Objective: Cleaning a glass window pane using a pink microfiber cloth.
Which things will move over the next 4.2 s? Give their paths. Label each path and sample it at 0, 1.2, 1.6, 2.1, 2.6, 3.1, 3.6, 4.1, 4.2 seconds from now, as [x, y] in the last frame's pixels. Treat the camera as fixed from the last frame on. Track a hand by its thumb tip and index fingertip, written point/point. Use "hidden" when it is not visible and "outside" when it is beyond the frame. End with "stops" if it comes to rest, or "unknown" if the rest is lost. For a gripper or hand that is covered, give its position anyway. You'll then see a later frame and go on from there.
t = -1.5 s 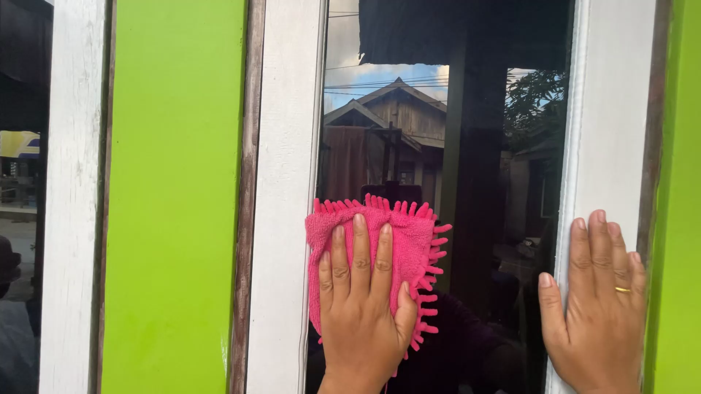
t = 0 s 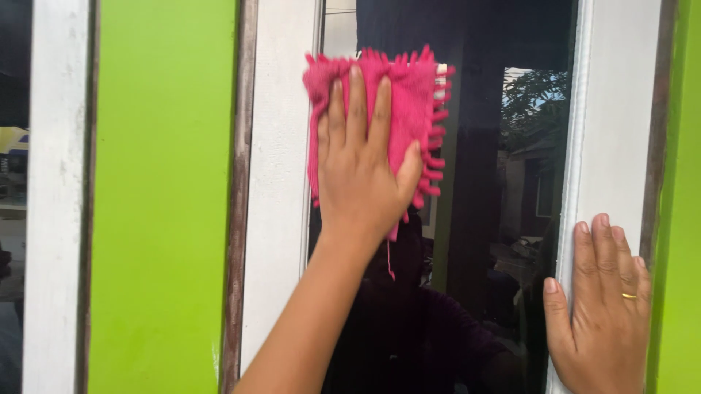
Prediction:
pink microfiber cloth: [376, 131] [436, 297] [426, 288] [424, 125] [524, 108] [392, 140] [470, 57] [531, 115] [527, 133]
left hand: [413, 144]/[381, 79] [455, 325]/[444, 259] [332, 224]/[340, 182] [313, 168]/[290, 104] [311, 174]/[295, 115] stops
right hand: [552, 282]/[584, 229] [429, 352]/[439, 275] [375, 306]/[391, 241] [382, 146]/[396, 76] [484, 121]/[517, 57] [358, 159]/[360, 97] [450, 68]/[448, 4] [500, 129]/[517, 67] [492, 147]/[512, 87]

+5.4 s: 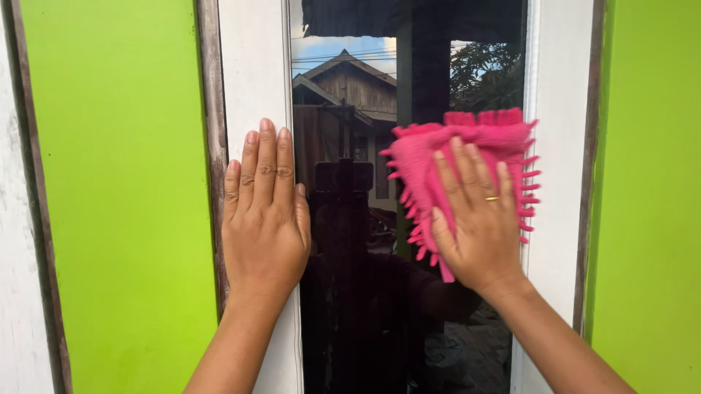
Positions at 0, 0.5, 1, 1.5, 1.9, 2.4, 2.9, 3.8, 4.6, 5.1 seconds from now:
pink microfiber cloth: [464, 188] [485, 201] [408, 277] [387, 163] [482, 152] [456, 218] [386, 244] [432, 267] [379, 143] [485, 139]
left hand: [296, 188]/[280, 132] [291, 191]/[271, 137] [298, 190]/[276, 137] [306, 193]/[278, 139] [300, 193]/[278, 139] [308, 192]/[274, 141] stops
right hand: [433, 212]/[438, 155] [440, 218]/[464, 163] [379, 298]/[385, 244] [354, 195]/[357, 129] [443, 175]/[466, 109] [411, 228]/[445, 173] [359, 269]/[361, 210] [393, 285]/[414, 228] [355, 168]/[348, 105] [443, 158]/[463, 97]

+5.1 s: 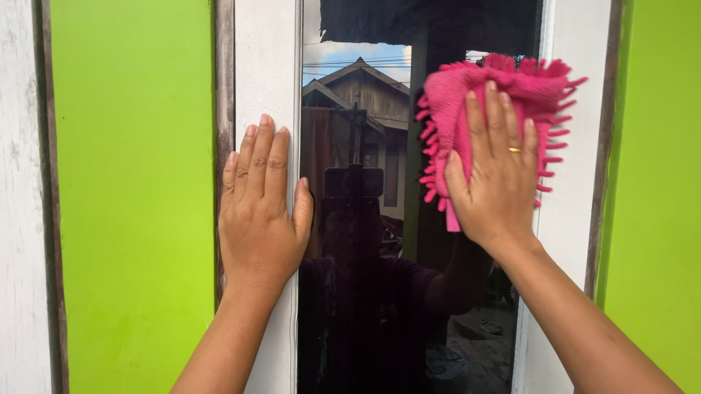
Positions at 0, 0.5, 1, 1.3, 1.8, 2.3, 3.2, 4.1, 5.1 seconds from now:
pink microfiber cloth: [495, 137] [500, 214] [392, 260] [372, 242] [462, 172] [498, 229] [402, 282] [426, 298] [467, 258]
left hand: [299, 183]/[279, 130] [301, 180]/[281, 129] [304, 180]/[284, 127] [301, 180]/[280, 127] [301, 180]/[282, 125] [301, 178]/[283, 126] [302, 179]/[282, 128] [301, 180]/[283, 127] [288, 198]/[295, 155]
right hand: [452, 155]/[474, 94] [450, 230]/[482, 175] [355, 282]/[370, 223] [340, 269]/[338, 209] [427, 204]/[431, 138] [454, 248]/[477, 193] [382, 308]/[379, 250] [393, 318]/[410, 263] [423, 269]/[458, 218]

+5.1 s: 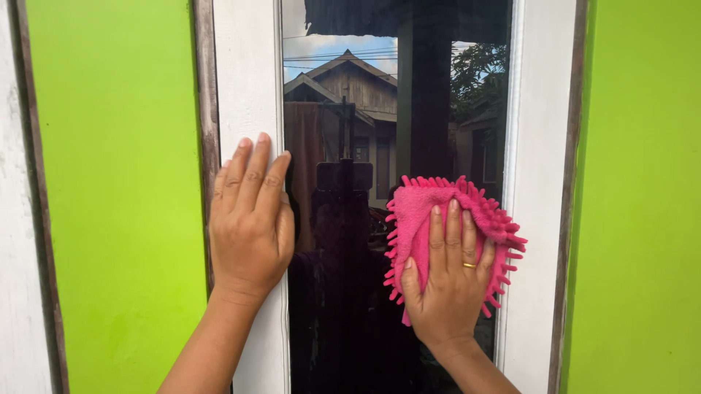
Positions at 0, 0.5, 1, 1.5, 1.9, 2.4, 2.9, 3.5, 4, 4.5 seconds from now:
pink microfiber cloth: [450, 246] [376, 232] [383, 236] [343, 221] [331, 154] [316, 37] [316, 42] [322, 166] [326, 258] [332, 166]
left hand: [277, 195]/[282, 153] [353, 264]/[353, 230] [438, 262]/[415, 204] [391, 228]/[361, 173] [368, 156]/[347, 101] [351, 34]/outside [348, 48]/outside [353, 170]/[331, 117] [360, 263]/[333, 217] [369, 171]/[344, 112]
right hand: [410, 259]/[441, 209] [331, 252]/[365, 195] [503, 233]/[476, 207] [501, 205]/[525, 151] [493, 207]/[518, 154] stops

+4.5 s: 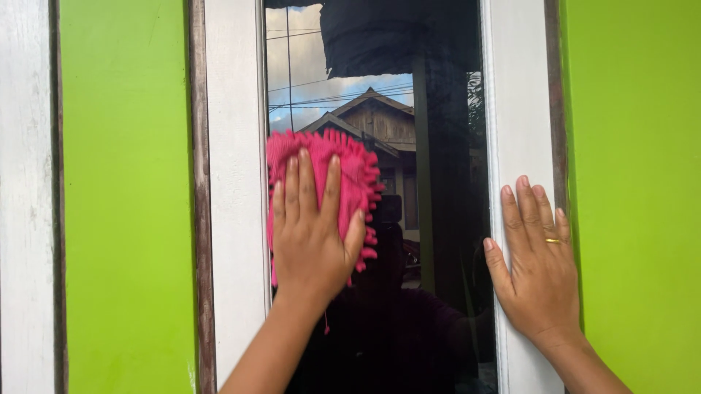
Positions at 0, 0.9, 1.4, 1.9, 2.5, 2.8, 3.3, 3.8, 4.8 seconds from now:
pink microfiber cloth: [322, 206] [318, 82] [325, 127] [330, 169] [347, 200] [354, 182] [331, 125] [327, 130] [365, 172]
left hand: [359, 208]/[331, 156] [357, 82]/[320, 30] [364, 129]/[328, 78] [370, 174]/[334, 124] [389, 218]/[371, 162] [384, 214]/[396, 158] [363, 136]/[336, 83] [361, 140]/[333, 90] [390, 213]/[406, 157]
right hand: [489, 243]/[508, 190] [493, 245]/[510, 192] [494, 244]/[511, 191] [495, 244]/[512, 190] [499, 233]/[516, 183] [466, 176]/[482, 124] [471, 174]/[478, 125] stops

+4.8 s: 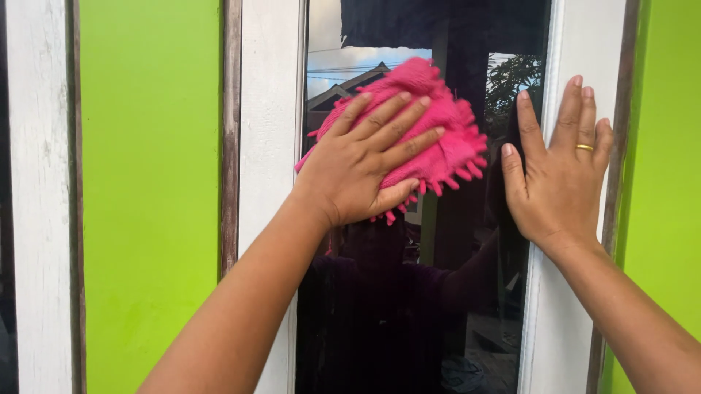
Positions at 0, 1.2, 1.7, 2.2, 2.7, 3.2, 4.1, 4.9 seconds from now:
pink microfiber cloth: [396, 137] [380, 55] [459, 52] [460, 121] [382, 86] [408, 91] [403, 154] [379, 73]
left hand: [419, 183]/[442, 124] [421, 62]/outside [503, 65]/[485, 2] [490, 164]/[498, 99] [423, 106]/[402, 40] [449, 104]/[433, 44] [423, 195]/[438, 136] [424, 69]/[400, 14]
right hand: [507, 148]/[524, 97] [510, 149]/[526, 96] [516, 147]/[532, 96] [520, 153]/[530, 116] [515, 147]/[526, 99] stops

